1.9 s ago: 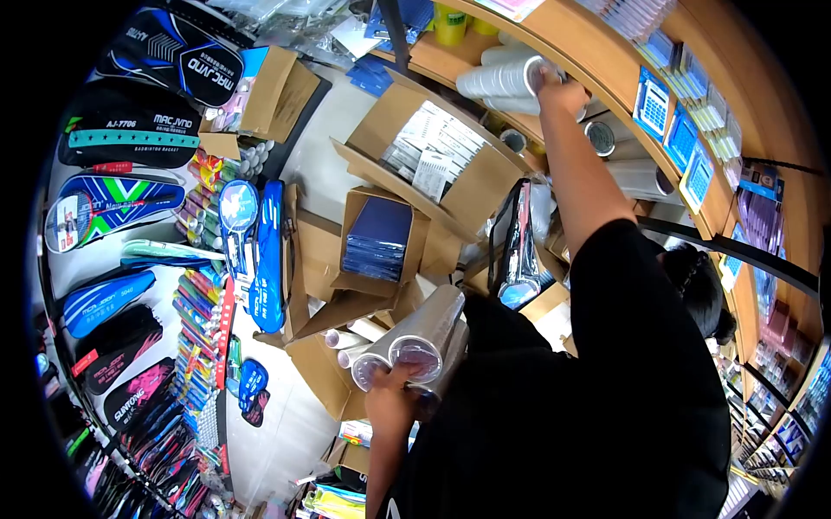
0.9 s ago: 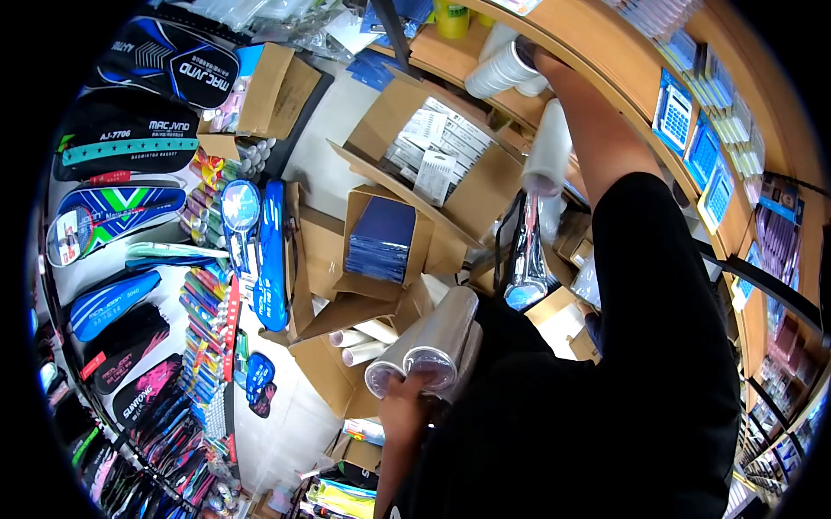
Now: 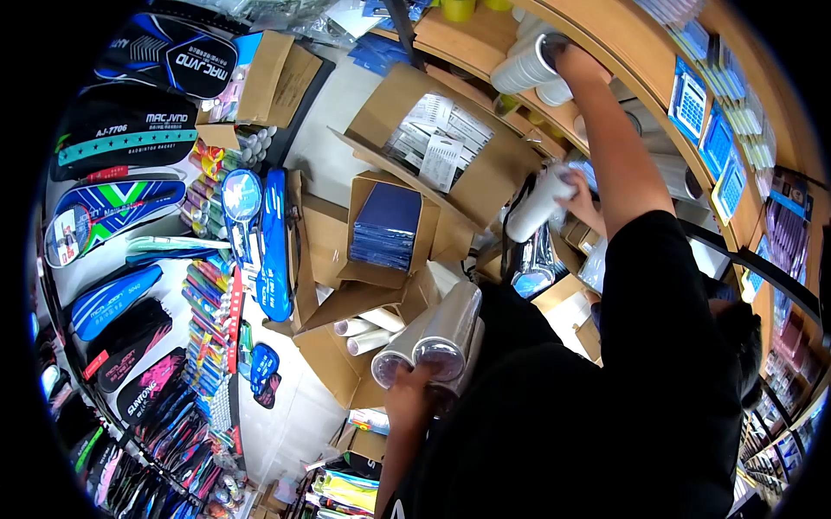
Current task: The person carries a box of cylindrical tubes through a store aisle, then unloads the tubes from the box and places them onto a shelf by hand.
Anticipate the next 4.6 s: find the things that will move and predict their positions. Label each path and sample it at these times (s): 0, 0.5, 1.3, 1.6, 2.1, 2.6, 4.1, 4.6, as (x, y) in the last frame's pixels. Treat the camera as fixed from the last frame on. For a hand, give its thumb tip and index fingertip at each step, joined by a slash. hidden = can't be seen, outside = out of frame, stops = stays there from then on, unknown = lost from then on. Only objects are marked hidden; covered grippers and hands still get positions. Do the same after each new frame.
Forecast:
sleeve of plastic cups: (526, 65) (525, 57) (520, 46) stops
bunch of plastic cup sleeves: (432, 340) (432, 342) (429, 336) (434, 332) (431, 333) (375, 117) (449, 25) (473, 24)
left hand: (434, 393)/(435, 368) (433, 395)/(434, 367) (430, 387)/(430, 364) (432, 385)/(436, 363) (420, 379)/(421, 357) (361, 141)/(385, 117) (444, 6)/outside outside
right hand: (559, 44)/(571, 34) (543, 34)/(556, 18) (531, 33)/(568, 25) (537, 54)/(576, 50) (573, 98)/(586, 65) (582, 40)/outside stops

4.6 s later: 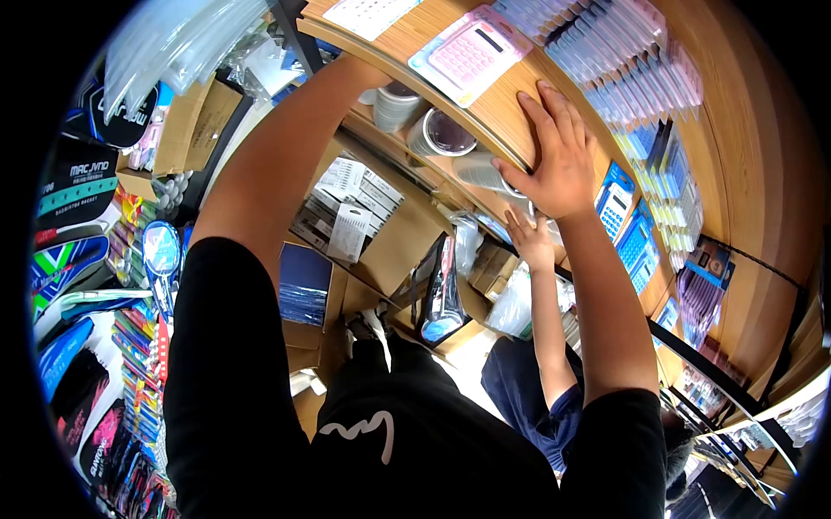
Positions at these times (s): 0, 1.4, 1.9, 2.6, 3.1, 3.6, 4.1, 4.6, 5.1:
sleeve of plastic cups: (441, 134) (441, 134) (450, 203) (461, 149) (461, 148) (450, 124) (492, 168) stops
left hand: (408, 57)/(410, 34) (393, 102)/(384, 71) (429, 162)/(440, 161) (426, 147)/(435, 152) (429, 131)/(450, 135) (421, 113)/(440, 122) (417, 154)/(422, 158) (344, 380)/(342, 373) (332, 423)/(332, 421)

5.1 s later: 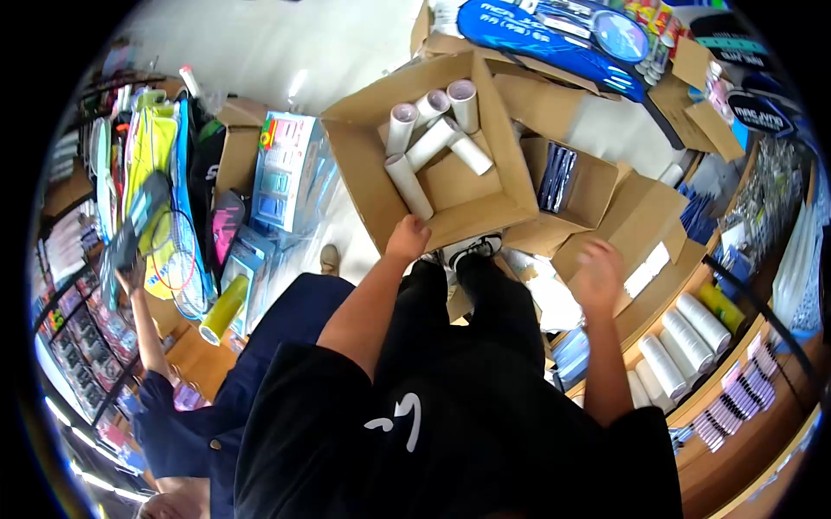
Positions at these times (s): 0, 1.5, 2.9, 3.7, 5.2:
large open cardboard box: (431, 153) (425, 173) stops
bunch of plastic cup sleeves: (410, 127) (400, 125) (398, 148) (402, 148) (394, 143)
sleeve of plastic cups: hidden hidden (427, 124) (443, 175) (427, 172)
sleeve of plastic cups: hidden hidden (427, 149) (457, 154) (463, 175)
left hand: (426, 224)/(417, 218) (406, 148)/(397, 124) (410, 141)/(387, 145) (407, 148)/(393, 142) (396, 144)/(385, 138)
right hand: (590, 262)/(596, 251) (430, 133)/(438, 113) (434, 120)/(435, 118) (456, 161)/(457, 148) (436, 182)/(427, 173)

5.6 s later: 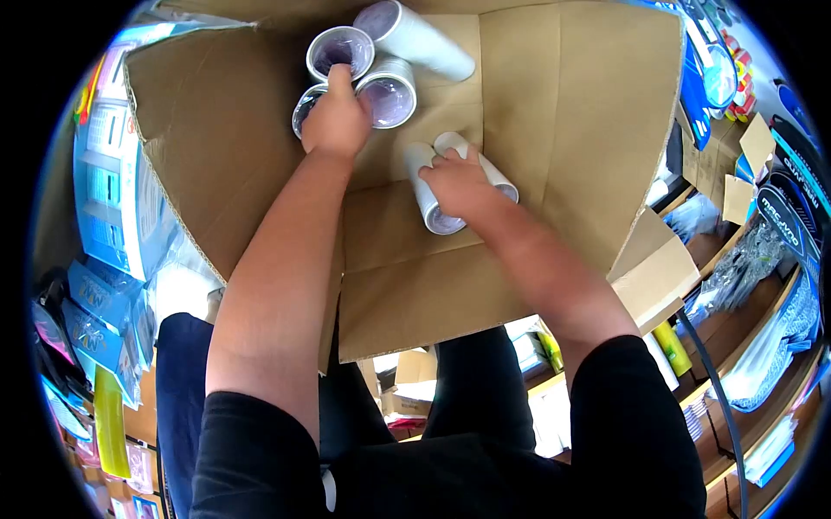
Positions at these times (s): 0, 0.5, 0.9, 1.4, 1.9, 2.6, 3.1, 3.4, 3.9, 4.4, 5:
bunch of plastic cup sleeves: (353, 84) (352, 83) (355, 81) (362, 88) (362, 143) outside outside (613, 497) (611, 482) (607, 476) (612, 473)
sleeve of plastic cups: (415, 39) (392, 32) (466, 127) (459, 134) (456, 143) (631, 488) (599, 439) (606, 428) (593, 435) (607, 428) hidden
sleeve of plastic cups: (432, 189) (434, 187) (434, 187) (441, 184) (428, 192) (586, 509) (587, 437) (595, 426) (587, 427) (598, 422) (597, 402)
sleeve of plastic cups: (478, 169) (463, 177) (463, 177) (486, 191) (503, 201) outside (587, 470) hidden hidden hidden hidden
left hand: (364, 97)/(346, 79) (365, 95)/(346, 78) (367, 95)/(349, 78) (372, 98)/(352, 79) (362, 153)/(345, 126) outside outside outside (606, 516)/(622, 510) (604, 511)/(621, 502) (608, 505)/(623, 500)
right hand: (447, 184)/(433, 173) (402, 44)/(397, 41) (477, 182)/(480, 168) (474, 201)/(472, 173) (458, 169)/(460, 168) (588, 508)/(601, 505) (589, 445)/(593, 441) (596, 440)/(599, 435) (577, 447)/(581, 446) (592, 436)/(599, 433) (601, 412)/(598, 408)

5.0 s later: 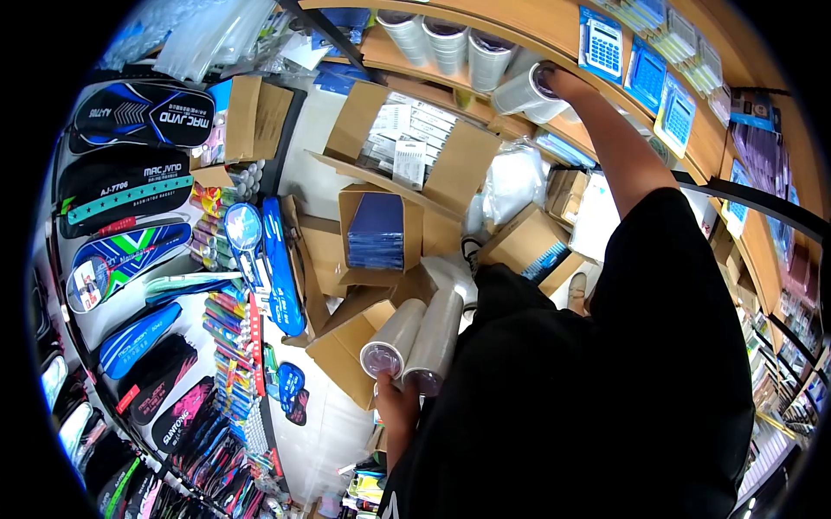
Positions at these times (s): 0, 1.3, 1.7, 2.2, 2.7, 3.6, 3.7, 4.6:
bunch of plastic cup sleeves: (413, 341) (415, 337) (415, 334) (416, 326) (421, 324) (450, 273) (463, 251) (474, 271)
sleeve of plastic cups: (526, 91) (529, 114) (536, 100) (542, 115) (591, 165) (617, 142) (615, 157) (615, 136)
left hand: (413, 376)/(395, 375) (409, 371)/(391, 365) (410, 367)/(393, 360) (409, 361)/(392, 353) (414, 357)/(395, 350) (436, 304)/(418, 294) (451, 281)/(434, 267) (460, 295)/(444, 283)
right hand: (541, 71)/(545, 65) (561, 105)/(552, 95) (570, 79)/(565, 68) (578, 120)/(571, 108) (625, 173)/(628, 172) (632, 162)/(624, 161) (614, 169)/(609, 168) (644, 142)/(624, 141)

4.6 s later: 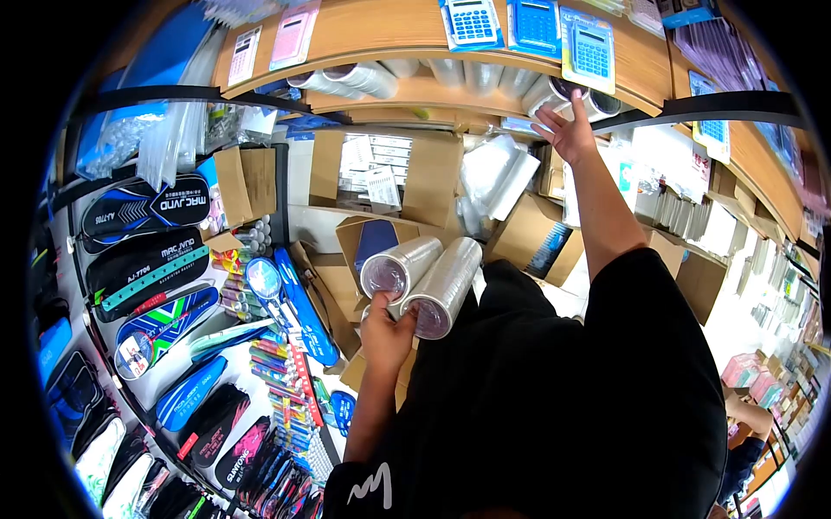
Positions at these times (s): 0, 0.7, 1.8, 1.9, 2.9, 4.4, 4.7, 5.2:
bunch of plastic cup sleeves: (422, 282) (399, 251) (387, 281) (391, 295) (369, 306) (390, 315) (380, 316) (382, 298)
left hand: (413, 307)/(396, 299) (395, 277)/(376, 269) (384, 314)/(374, 308) (389, 330)/(379, 326) (370, 342)/(361, 333) (399, 350)/(395, 345) (390, 347)/(387, 343) (395, 329)/(394, 325)
right hand: (575, 92)/(564, 98) (495, 195)/(501, 147) (396, 95)/(420, 65) (394, 93)/(423, 64) (422, 254)/(384, 214) (424, 83)/(460, 63) (431, 87)/(476, 79) (447, 171)/(452, 140)

